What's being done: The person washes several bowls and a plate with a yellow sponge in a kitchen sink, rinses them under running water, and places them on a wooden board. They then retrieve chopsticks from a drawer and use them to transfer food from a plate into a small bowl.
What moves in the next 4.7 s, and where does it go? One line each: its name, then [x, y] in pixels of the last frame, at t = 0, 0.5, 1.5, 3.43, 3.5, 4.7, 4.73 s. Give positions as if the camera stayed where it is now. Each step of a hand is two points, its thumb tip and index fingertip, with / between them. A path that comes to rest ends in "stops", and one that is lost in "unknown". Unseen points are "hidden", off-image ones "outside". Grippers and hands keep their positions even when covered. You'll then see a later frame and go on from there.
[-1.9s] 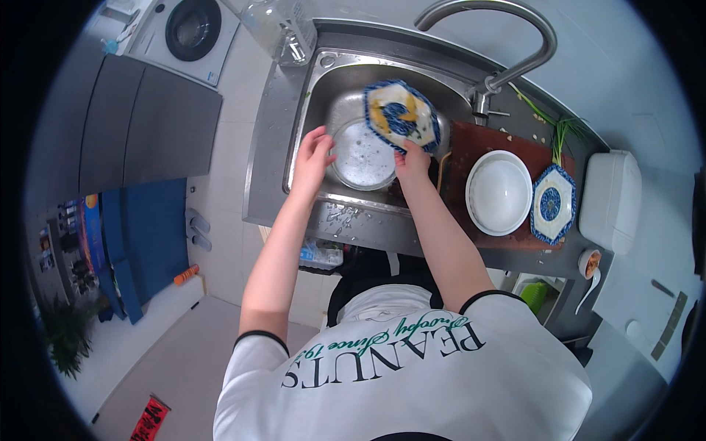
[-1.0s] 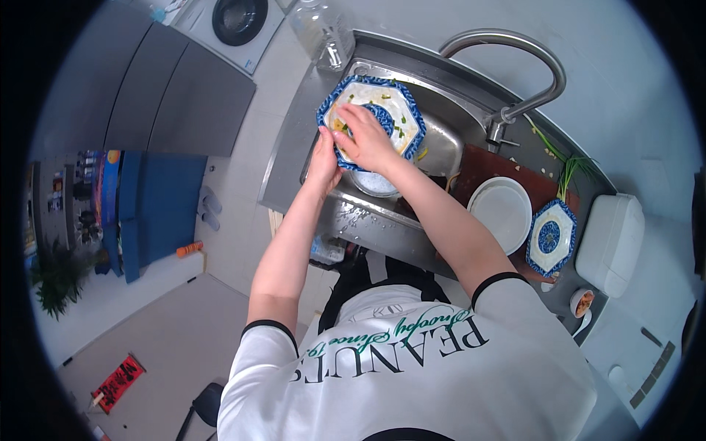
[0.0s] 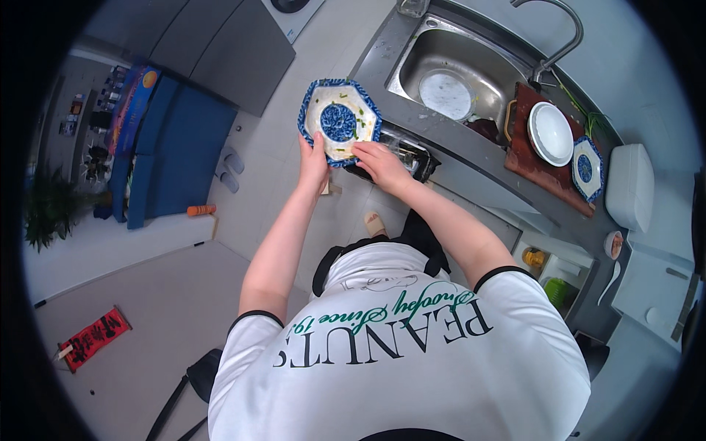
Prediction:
blue and white hexagonal plate: [339, 122] [319, 110] [423, 40] [474, 75] [474, 75] [467, 82] [467, 79]
left hand: [318, 132]/[311, 123] [296, 123]/[287, 113] [402, 43]/[400, 31] [442, 49]/[451, 61] [443, 50]/[452, 61] [449, 46]/[457, 60] [450, 44]/[457, 57]
right hand: [359, 166]/[355, 150] [380, 157]/[378, 143] [470, 100]/[474, 106] [456, 54]/[460, 54] [463, 55]/[467, 54] stops

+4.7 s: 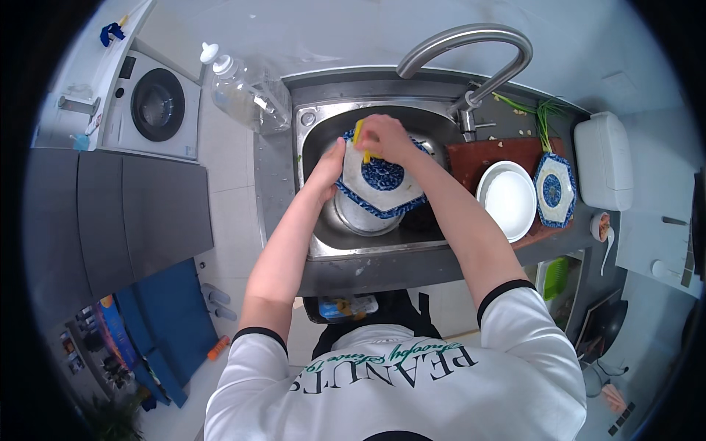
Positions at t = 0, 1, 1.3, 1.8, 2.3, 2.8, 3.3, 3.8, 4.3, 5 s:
blue and white hexagonal plate: [383, 172] [392, 140] [387, 145] [399, 131] [347, 199] [352, 202] [349, 190] [365, 173] [371, 197] [368, 204]
yellow sponge: [361, 139] [398, 122] [412, 139] [404, 196] [376, 201] [379, 189] [355, 208] [339, 196] [356, 163] [363, 148]
left hand: [341, 139]/[357, 144] [365, 144]/[361, 136] [357, 149]/[354, 145] [380, 152]/[382, 122] [331, 198]/[326, 177] [338, 202]/[330, 177] [308, 192]/[313, 182] [309, 178]/[322, 169] [315, 177]/[331, 171] [309, 192]/[323, 187]
right hand: [359, 147]/[368, 138] [405, 106]/[396, 122] [419, 119]/[409, 140] [413, 173]/[405, 175] [371, 193]/[374, 181] [373, 191]/[382, 179] [354, 213]/[356, 210] [339, 201]/[338, 191] [357, 171]/[343, 147] [347, 152]/[372, 145]

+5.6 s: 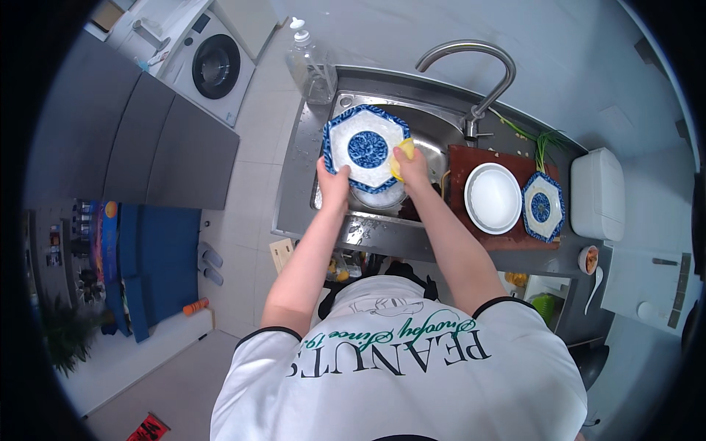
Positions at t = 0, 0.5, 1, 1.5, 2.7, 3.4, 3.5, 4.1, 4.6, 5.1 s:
blue and white hexagonal plate: [367, 149] [379, 162] [374, 151] [382, 145] [386, 165] [366, 144] [366, 142] [382, 162] [365, 150] [367, 159]
yellow sponge: [402, 157] [376, 121] [374, 111] [416, 152] [392, 135] [396, 158] [391, 168] [380, 127] [389, 131] [404, 153]
left hand: [345, 166]/[330, 155] [354, 150]/[356, 145] [344, 140]/[348, 138] [360, 155]/[357, 147] [338, 141]/[358, 153] [336, 144]/[335, 140] [343, 150]/[333, 144] [361, 163]/[355, 149] [341, 151]/[336, 140] [337, 158]/[335, 153]
right hand: [394, 148]/[398, 149] [370, 129]/[385, 120] [366, 113]/[383, 111] [407, 146]/[410, 143] [388, 139]/[385, 112] [389, 151]/[398, 151] [384, 162]/[394, 163] [373, 131]/[388, 121] [381, 130]/[398, 130] [399, 152]/[401, 144]

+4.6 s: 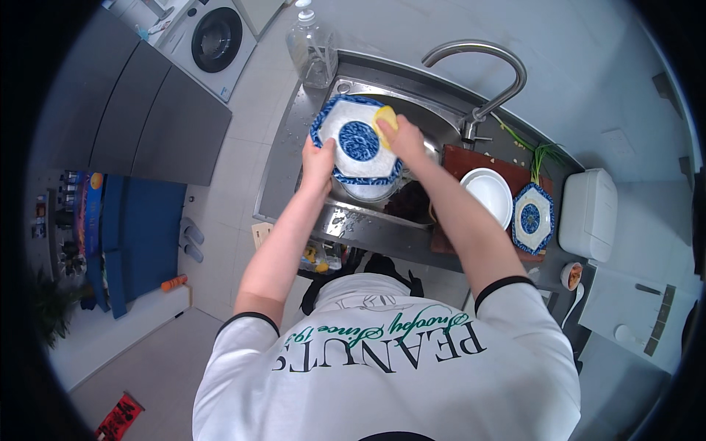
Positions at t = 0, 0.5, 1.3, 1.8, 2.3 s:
blue and white hexagonal plate: [357, 140] [359, 149] [357, 145] [355, 146] [387, 174]
yellow sponge: [385, 123] [398, 147] [387, 124] [395, 142] [339, 146]
left hand: [333, 139]/[329, 126] [327, 146]/[327, 140] [331, 144]/[329, 130] [331, 155]/[326, 142] [356, 163]/[360, 151]
right hand: [377, 121]/[394, 123] [393, 145]/[395, 138] [379, 123]/[395, 125] [389, 132]/[394, 139] [337, 153]/[336, 137]

